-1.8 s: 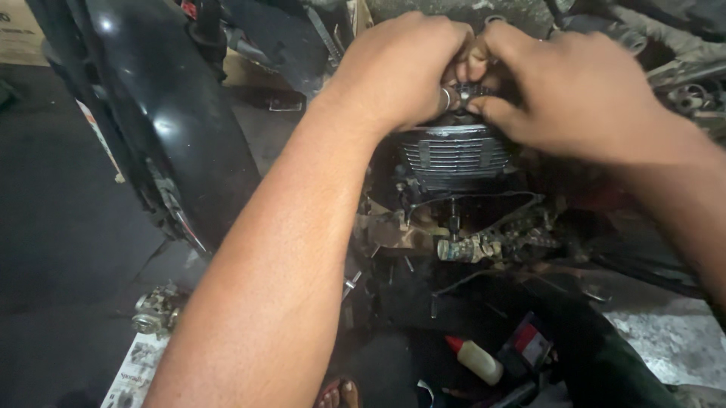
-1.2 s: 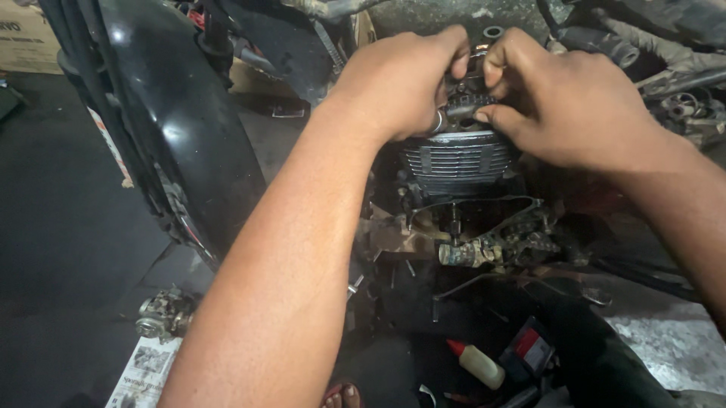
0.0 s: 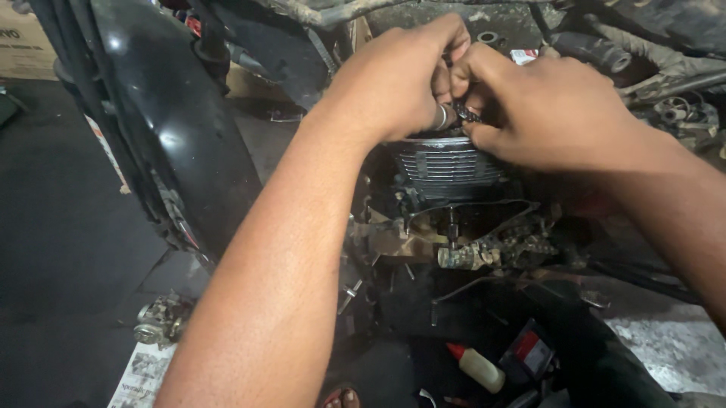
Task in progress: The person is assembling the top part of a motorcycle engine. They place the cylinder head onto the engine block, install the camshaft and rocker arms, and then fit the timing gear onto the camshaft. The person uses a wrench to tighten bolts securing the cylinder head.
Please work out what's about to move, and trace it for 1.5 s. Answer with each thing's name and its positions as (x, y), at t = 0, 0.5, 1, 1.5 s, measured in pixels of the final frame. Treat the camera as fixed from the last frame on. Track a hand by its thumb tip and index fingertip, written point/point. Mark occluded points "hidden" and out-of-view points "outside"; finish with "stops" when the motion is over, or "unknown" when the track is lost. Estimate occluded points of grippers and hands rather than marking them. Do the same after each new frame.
left hand: (445, 104)/(457, 57) (421, 111)/(442, 95) (428, 108)/(438, 91) (418, 121)/(430, 105)
right hand: (480, 132)/(470, 71) (483, 123)/(495, 79) (473, 130)/(484, 62) (485, 120)/(504, 67)

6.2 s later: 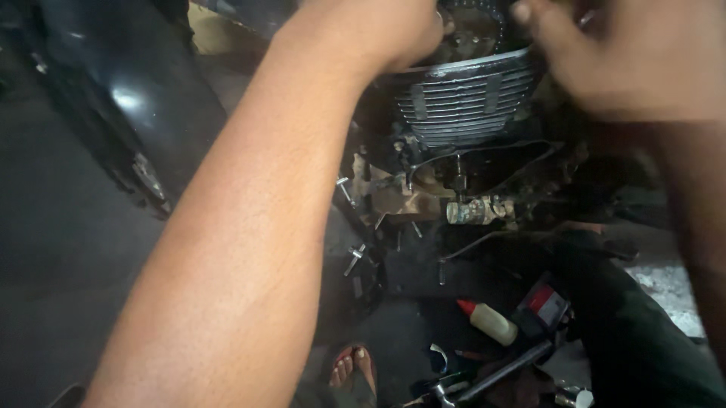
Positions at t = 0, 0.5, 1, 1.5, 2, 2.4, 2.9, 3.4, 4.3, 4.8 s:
dark timing chain: (483, 6) (475, 14) (469, 18) (471, 22) (471, 22) (478, 16) hidden hidden (473, 12) (481, 16)
left hand: (434, 19)/(422, 15) (439, 8)/outside (412, 29)/(431, 3) (435, 28)/(447, 8) (447, 34)/outside (435, 29)/outside unknown
right hand: (540, 28)/(555, 15) (498, 44)/(536, 15) (491, 39)/(505, 8) (483, 36)/(493, 0) (474, 37)/outside (510, 36)/(518, 14) (592, 22)/(587, 25) (578, 20)/(581, 27) (516, 26)/(514, 32) (505, 41)/(512, 17)

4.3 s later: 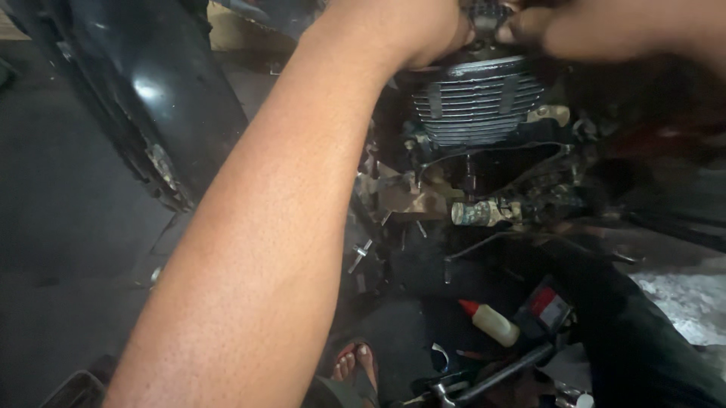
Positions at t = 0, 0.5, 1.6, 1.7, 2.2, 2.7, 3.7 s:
dark timing chain: (489, 14) (503, 18) (495, 17) (493, 17) (496, 16) (494, 18) (489, 25)
left hand: (461, 24)/(449, 17) (437, 29)/(437, 24) (433, 33)/(446, 10) (435, 31)/(442, 11) (443, 22)/(450, 9) (441, 22)/(450, 1) (480, 36)/outside
right hand: (531, 29)/(528, 35) (520, 44)/(527, 20) (515, 36)/(530, 24) (514, 37)/(531, 26) (509, 38)/(528, 23) (510, 38)/(527, 22) (499, 29)/outside

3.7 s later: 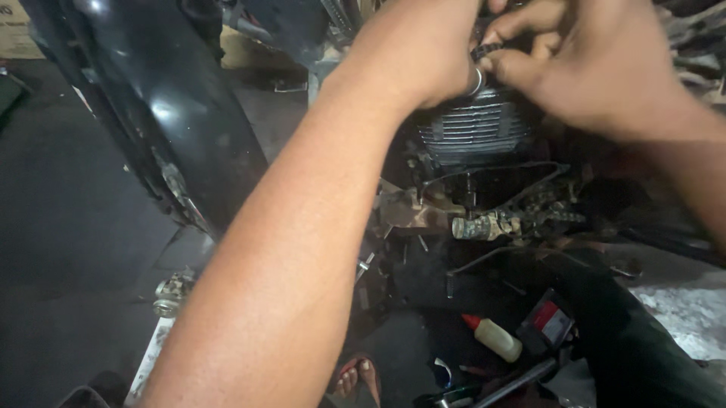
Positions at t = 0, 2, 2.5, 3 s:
right hand: (497, 58)/(505, 23) (462, 351)/(457, 325) (516, 196)/(545, 154) (487, 171)/(518, 110)

